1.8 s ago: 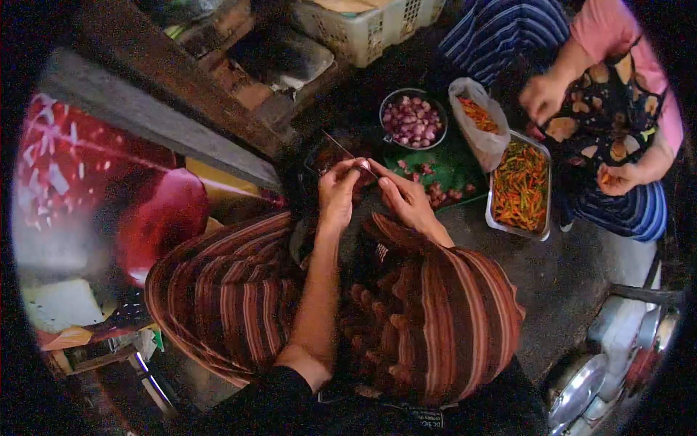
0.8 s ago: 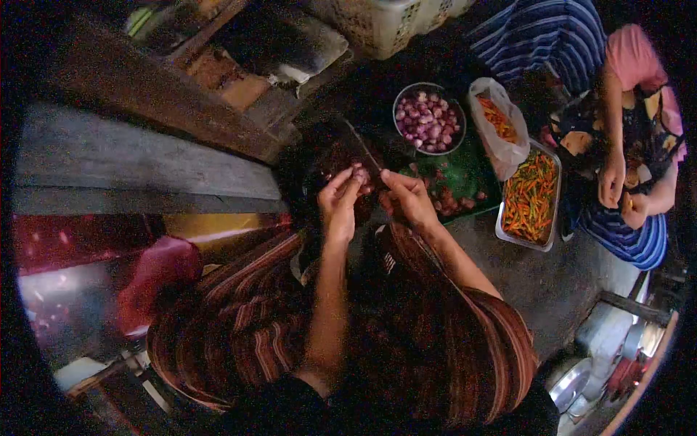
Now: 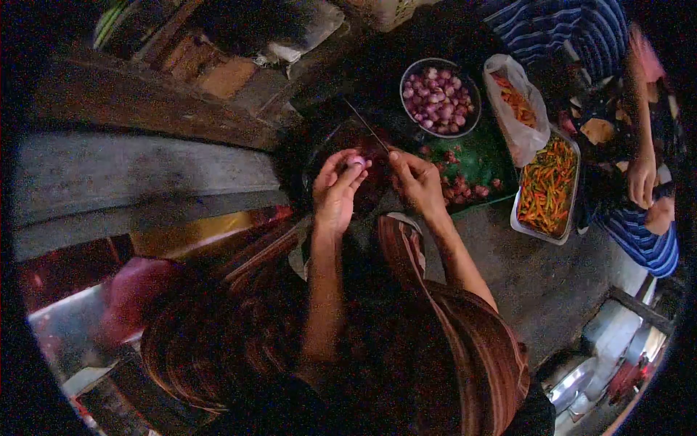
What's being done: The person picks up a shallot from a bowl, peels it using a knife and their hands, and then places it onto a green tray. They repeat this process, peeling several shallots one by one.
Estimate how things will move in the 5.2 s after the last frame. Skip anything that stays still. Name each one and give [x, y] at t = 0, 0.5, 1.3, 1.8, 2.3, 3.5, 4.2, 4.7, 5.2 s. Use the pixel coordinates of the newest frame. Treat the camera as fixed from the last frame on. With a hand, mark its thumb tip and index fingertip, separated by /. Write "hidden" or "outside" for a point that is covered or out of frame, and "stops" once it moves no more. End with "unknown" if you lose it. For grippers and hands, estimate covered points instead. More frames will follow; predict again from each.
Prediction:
kitchen knife: [372, 131] [366, 132] [353, 139] [350, 154] [352, 152] [370, 135] [367, 143] [363, 143] [352, 156]
right hand: [394, 158]/[387, 157] [389, 161]/[387, 149] [387, 173]/[385, 150] [382, 182]/[375, 156] [381, 176]/[373, 160] [389, 166]/[397, 146] [392, 169]/[377, 158] [386, 170]/[378, 162] [385, 181]/[378, 162]

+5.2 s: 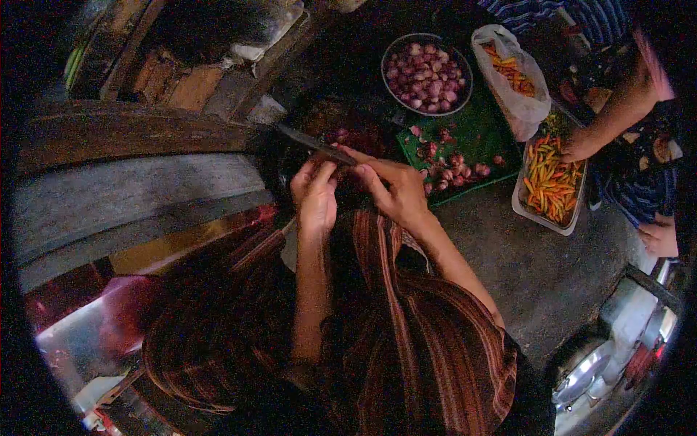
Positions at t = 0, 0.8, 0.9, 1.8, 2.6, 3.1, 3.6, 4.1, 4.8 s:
kitchen knife: [325, 148] [323, 149] [329, 144] [347, 129] [320, 156] [325, 149] [341, 134] [338, 140] [321, 148]
right hand: [362, 172]/[354, 151] [363, 171]/[357, 159] [365, 169]/[359, 157] [372, 163]/[378, 147] [360, 178]/[353, 149] [362, 172]/[353, 156] [367, 158]/[362, 156] [369, 165]/[372, 145] [359, 171]/[353, 154]

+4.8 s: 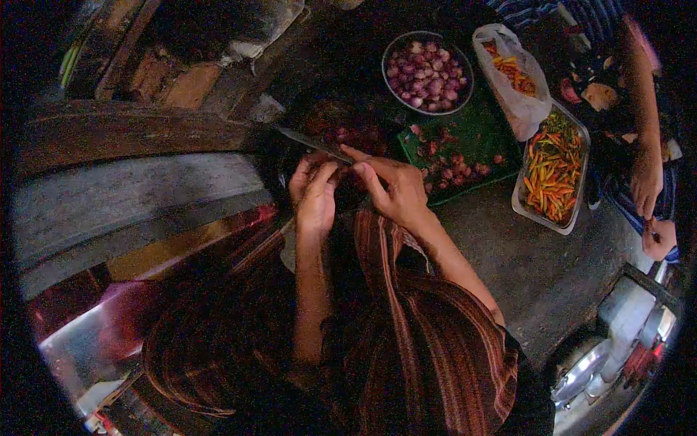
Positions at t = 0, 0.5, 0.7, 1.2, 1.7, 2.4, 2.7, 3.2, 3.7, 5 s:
kitchen knife: [322, 147] [348, 132] [343, 136] [320, 156] [340, 136] [352, 138] [483, 126] [501, 140] [496, 140] [330, 144]
purple shallot: [330, 160] [339, 155] [338, 154] [331, 152] [342, 159] [334, 147] [421, 67] hidden hidden hidden
left hand: [330, 163]/[324, 151] [335, 158]/[336, 143] [332, 160]/[333, 145] [331, 164]/[329, 150] [336, 163]/[338, 149] [322, 153]/[326, 139] [422, 65]/[419, 55] [455, 165]/[460, 160] [451, 169]/[452, 161] [340, 164]/[336, 148]
right hand: [361, 171]/[355, 153] [376, 159]/[377, 148] [373, 166]/[379, 146] [360, 178]/[353, 152] [373, 161]/[367, 152] [384, 169]/[390, 146] [487, 155]/[485, 145] [502, 171]/[507, 164] [497, 172]/[502, 163] [369, 180]/[362, 154]

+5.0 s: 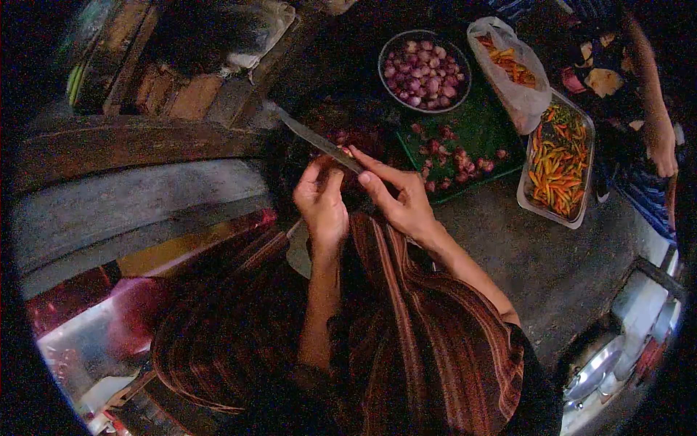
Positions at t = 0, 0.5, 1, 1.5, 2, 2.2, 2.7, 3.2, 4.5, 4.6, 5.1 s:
kitchen knife: [326, 146] [325, 139] [341, 130] [345, 131] [351, 124] [354, 117] [328, 137] [320, 144] [359, 121] [359, 120] [341, 129]
right hand: [365, 179]/[358, 155] [356, 175]/[353, 155] [368, 157]/[360, 158] [367, 158]/[358, 171] [374, 149]/[365, 155] [373, 151]/[373, 140] [356, 164]/[353, 144] [356, 170]/[352, 149] [361, 163]/[364, 150] [363, 163]/[367, 148] [356, 165]/[361, 148]

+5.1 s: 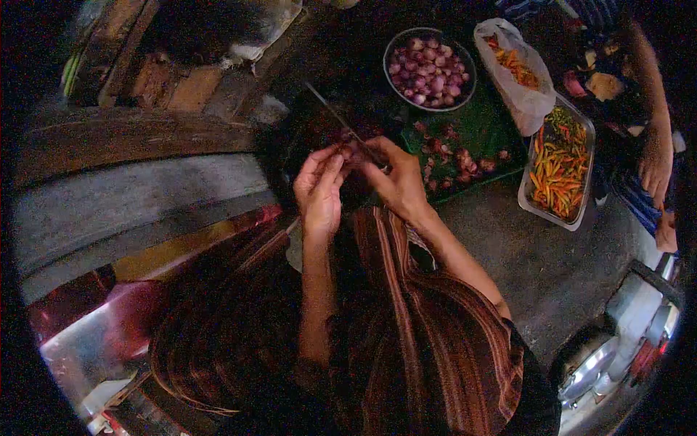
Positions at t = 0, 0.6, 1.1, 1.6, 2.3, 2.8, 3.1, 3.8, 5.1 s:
kitchen knife: [347, 126] [346, 123] [321, 154] [320, 151] [351, 129] [322, 155] [319, 161] [352, 131] [339, 136]
right hand: [362, 163]/[367, 146] [371, 158]/[377, 137] [363, 178]/[355, 153] [359, 174]/[354, 152] [375, 159]/[378, 146] [365, 176]/[358, 149] [365, 180]/[354, 154] [383, 159]/[376, 148] [375, 166]/[365, 160]

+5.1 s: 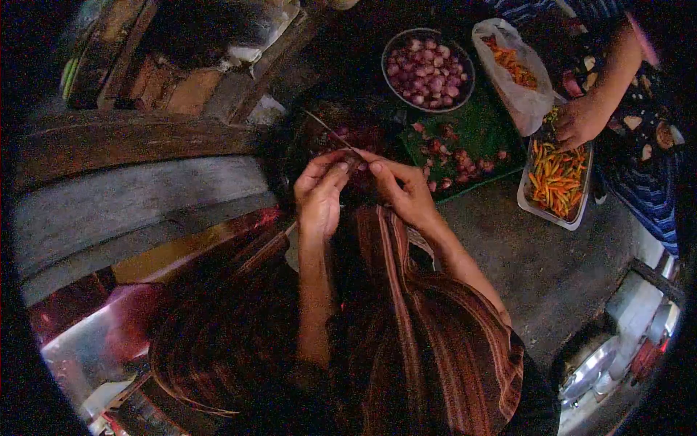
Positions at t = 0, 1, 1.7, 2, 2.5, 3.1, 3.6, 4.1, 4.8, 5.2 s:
kitchen knife: [339, 137] [348, 130] [322, 152] [328, 144] [349, 128] [353, 123] [341, 137] [329, 144] [345, 129] [353, 127]
small reddish shallot: [348, 163] [345, 157] [334, 167] [342, 162] [351, 158] [347, 157] [348, 156] [339, 165] [346, 157] [344, 156]
right hand: [375, 167]/[364, 161] [376, 169]/[380, 147] [364, 181]/[357, 158] [367, 171]/[360, 157] [381, 158]/[377, 147] [382, 160]/[374, 152] [376, 166]/[362, 150] [369, 177]/[364, 158] [377, 161]/[365, 154] [382, 161]/[378, 151]

